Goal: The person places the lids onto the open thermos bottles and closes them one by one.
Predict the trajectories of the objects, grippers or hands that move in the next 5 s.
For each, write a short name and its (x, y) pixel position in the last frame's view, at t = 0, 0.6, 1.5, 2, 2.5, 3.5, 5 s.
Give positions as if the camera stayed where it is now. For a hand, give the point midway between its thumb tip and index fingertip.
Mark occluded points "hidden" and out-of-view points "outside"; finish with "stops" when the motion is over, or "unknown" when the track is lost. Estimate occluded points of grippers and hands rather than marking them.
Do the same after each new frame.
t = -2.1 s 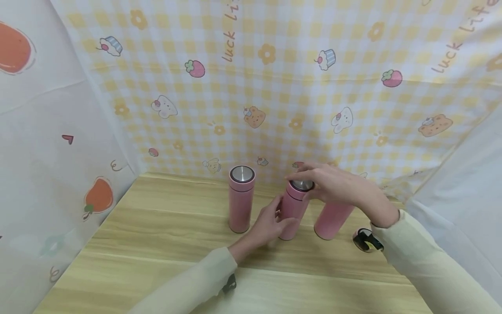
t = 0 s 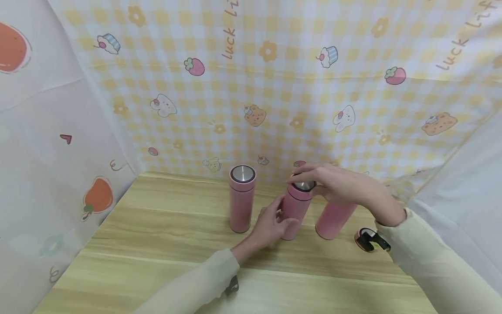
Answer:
pink thermos lid with steel top: (366, 239) (366, 239) (366, 239) (366, 239) (366, 239) (366, 239) (377, 230)
left hand: (293, 206) (293, 207) (282, 223) (276, 239) (296, 251) (331, 230) (336, 210)
right hand: (300, 187) (298, 191) (354, 185) (379, 200) (376, 215) (362, 239) (369, 230)

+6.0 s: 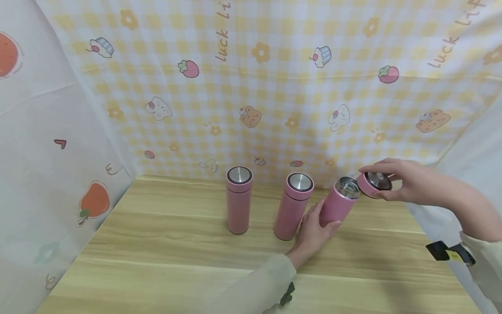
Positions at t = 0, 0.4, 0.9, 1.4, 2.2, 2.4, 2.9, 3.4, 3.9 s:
pink thermos lid with steel top: (375, 183) (361, 178) (354, 180) (352, 182) stops
right hand: (368, 186) (352, 182) (344, 182) (343, 185) stops

